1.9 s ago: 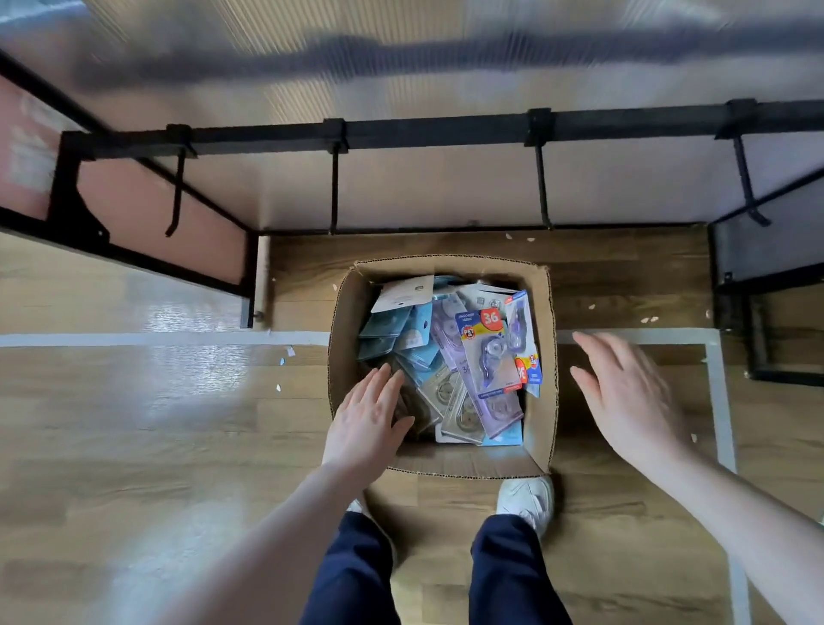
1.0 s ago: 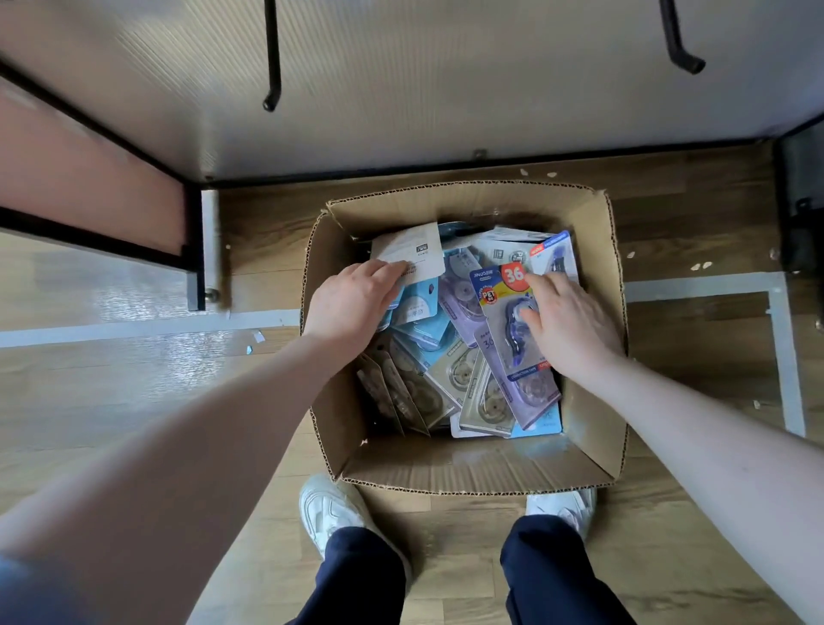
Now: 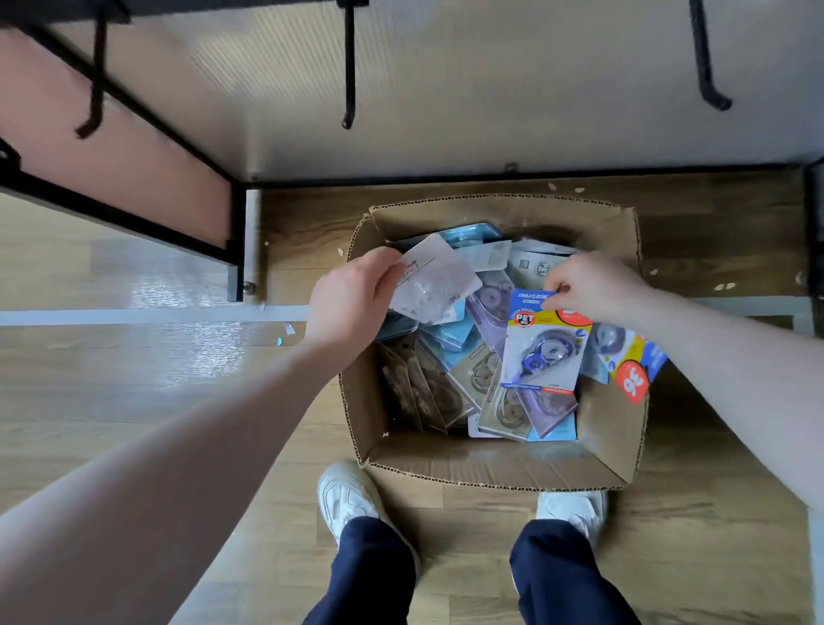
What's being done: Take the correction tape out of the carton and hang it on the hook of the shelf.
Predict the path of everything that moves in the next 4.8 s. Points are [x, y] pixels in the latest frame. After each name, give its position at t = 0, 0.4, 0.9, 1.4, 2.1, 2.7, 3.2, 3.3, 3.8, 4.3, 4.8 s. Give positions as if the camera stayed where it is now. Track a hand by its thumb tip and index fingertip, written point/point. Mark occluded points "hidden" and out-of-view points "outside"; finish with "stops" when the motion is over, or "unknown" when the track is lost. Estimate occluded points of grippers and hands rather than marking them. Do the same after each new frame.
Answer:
white correction tape pack: [431, 278] [431, 271] [375, 150] hidden hidden hidden hidden hidden hidden hidden hidden
blue and red correction tape pack: [545, 344] [568, 292] [658, 169] hidden hidden hidden hidden hidden hidden hidden hidden
left hand: [399, 261]/[396, 270] [394, 231]/[395, 232] [294, 12]/[302, 68] unknown
right hand: [542, 302]/[551, 303] [577, 261]/[587, 261] [716, 55]/[708, 96] unknown

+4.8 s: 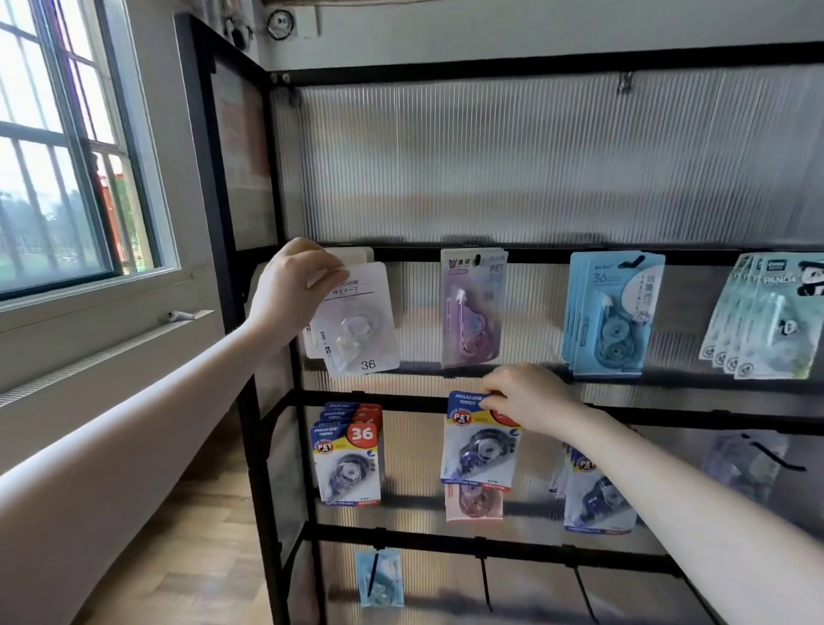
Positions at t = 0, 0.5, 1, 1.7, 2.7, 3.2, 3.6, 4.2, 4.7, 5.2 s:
white correction tape pack: [355, 321] [335, 301] [329, 300] [329, 303] [284, 304] [284, 304] [284, 304] [284, 304] [284, 304] hidden
blue and red correction tape pack: [482, 442] [481, 442] [493, 456] [513, 496] [558, 527] [584, 552] [617, 580] outside outside outside
left hand: [345, 271]/[340, 266] [325, 245]/[321, 240] [312, 240]/[315, 238] [315, 265]/[321, 245] [419, 350]/[400, 310] [473, 406]/[444, 366] [532, 479]/[499, 440] [521, 544]/[490, 511] outside/[433, 589] outside
right hand: [477, 394]/[491, 403] [477, 397]/[482, 402] [489, 407]/[494, 412] [516, 447]/[522, 457] [563, 476]/[577, 490] [597, 499]/[599, 508] [631, 533]/[632, 539] [622, 570]/[622, 575] [547, 609]/[544, 602] outside/[497, 623]

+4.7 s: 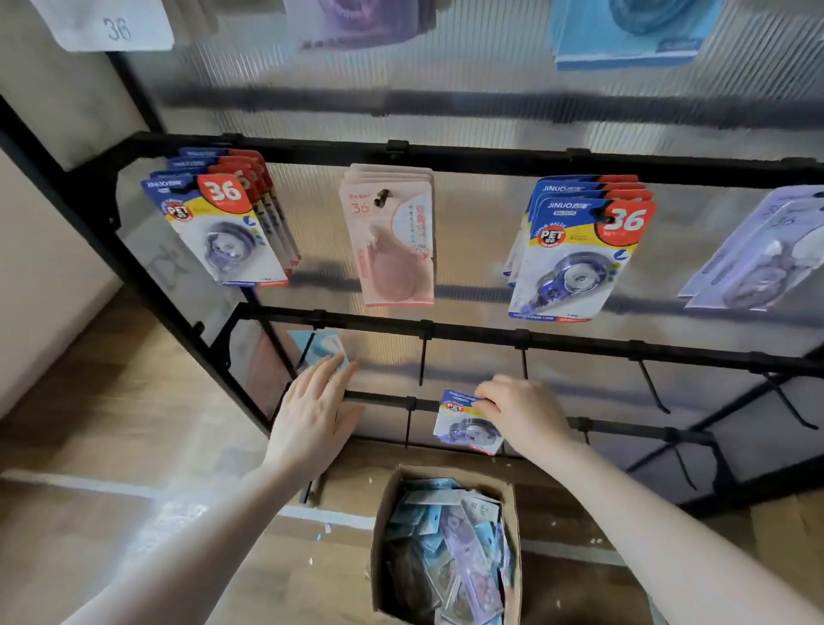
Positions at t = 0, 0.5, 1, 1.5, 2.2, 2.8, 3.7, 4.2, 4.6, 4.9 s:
blue and red correction tape pack: [470, 423] [415, 399] [421, 413] [421, 374] [426, 360] stops
left hand: [359, 402]/[349, 369] [338, 442]/[328, 413] [343, 467]/[331, 442] [336, 473]/[327, 456] [367, 492]/[356, 468] [410, 538]/[399, 515] [444, 583]/[433, 559] [444, 575]/[432, 560] [450, 597]/[441, 588] [448, 610]/[438, 600]
right hand: [469, 390]/[470, 383] [422, 410]/[425, 395] [415, 404]/[412, 374] [422, 369]/[417, 341] [460, 390]/[464, 360] [503, 521]/[504, 497] [500, 571]/[496, 557] [500, 568]/[499, 557] [502, 562]/[498, 525] [505, 557]/[504, 527]

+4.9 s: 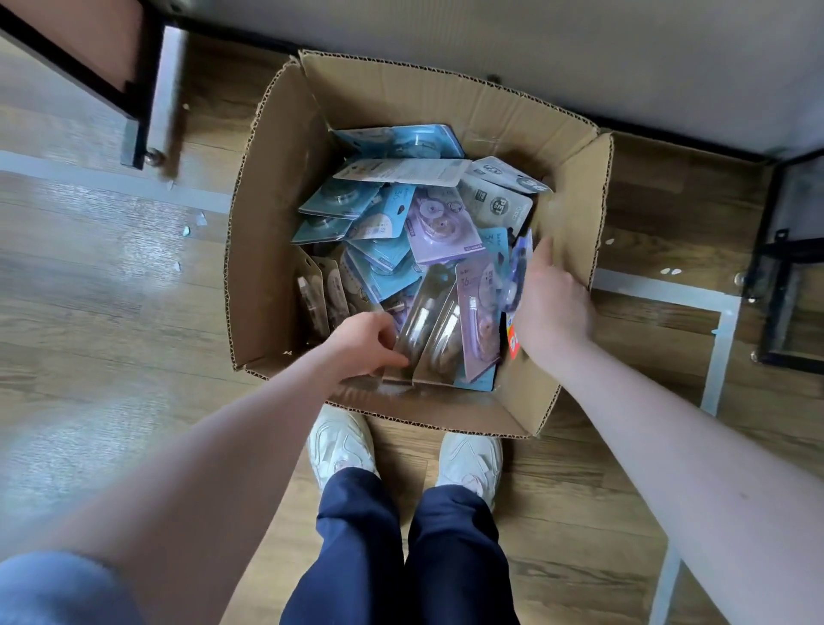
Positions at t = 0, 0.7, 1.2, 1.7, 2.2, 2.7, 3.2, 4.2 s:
blue and red correction tape pack: [516, 290] [511, 272] [525, 266] [541, 249] outside hidden hidden hidden
beige correction tape pack: [418, 322] [371, 309] [374, 314] [349, 282] [215, 37] hidden hidden hidden
left hand: [407, 361]/[391, 346] [393, 279]/[366, 268] [385, 269]/[399, 264] [357, 242]/[356, 247] outside unknown
right hand: [542, 290]/[553, 236] [514, 271]/[532, 262] [546, 271]/[549, 272] [589, 238]/[590, 267] outside unknown

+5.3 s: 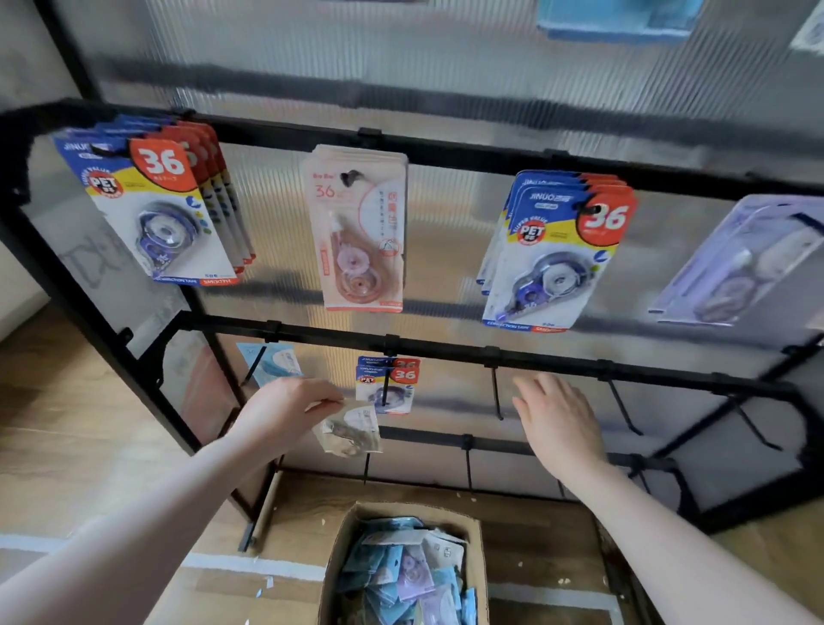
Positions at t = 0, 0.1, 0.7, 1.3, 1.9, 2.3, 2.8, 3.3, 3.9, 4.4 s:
beige correction tape pack: [349, 430] [368, 429] [504, 454] [508, 440] [493, 451] [490, 425] [491, 399] stops
left hand: [339, 398]/[344, 392] [360, 397]/[364, 390] [506, 429]/[503, 425] [508, 418]/[504, 413] [496, 420]/[497, 411] [485, 400]/[498, 387] [489, 374]/[494, 359] [454, 424]/[454, 387] [391, 500]/[382, 470] [351, 554]/[351, 516]
right hand: [520, 401]/[518, 385] [542, 401]/[539, 385] [643, 448]/[642, 429] [629, 447]/[628, 427] [612, 440]/[612, 421] [608, 439]/[609, 419] [605, 442]/[604, 420] [593, 450]/[592, 423] [521, 501]/[521, 472] [490, 562]/[490, 529]

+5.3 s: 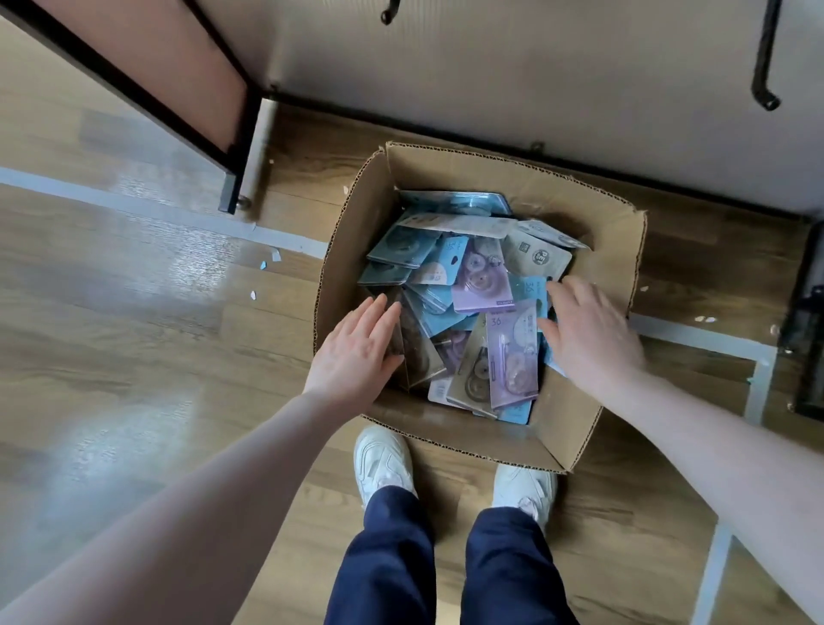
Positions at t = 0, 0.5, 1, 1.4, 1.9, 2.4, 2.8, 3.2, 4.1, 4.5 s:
light blue correction tape pack: [403, 246] [403, 246] [404, 244] [413, 250] [417, 250] [419, 250] [427, 252] [422, 276] [429, 299] [423, 297]
light blue correction tape pack with white back: [457, 225] [457, 225] [457, 229] [486, 271] [512, 255] [513, 252] [526, 243] [525, 240] [550, 261] [567, 262]
left hand: [403, 347]/[396, 293] [403, 284]/[393, 242] [401, 279]/[394, 263] [408, 323]/[407, 298] [407, 253]/[395, 248] [417, 254]/[410, 228] [430, 260]/[394, 211] [427, 297]/[392, 219] [421, 258]/[419, 264] [409, 268]/[407, 267]
right hand: [542, 314]/[550, 285] [518, 277]/[532, 268] [492, 231]/[496, 239] [526, 297]/[529, 292] [507, 296]/[504, 259] [481, 260]/[496, 244] [506, 257]/[497, 232] [542, 253]/[520, 228] [574, 227]/[559, 215] [590, 232]/[581, 231]

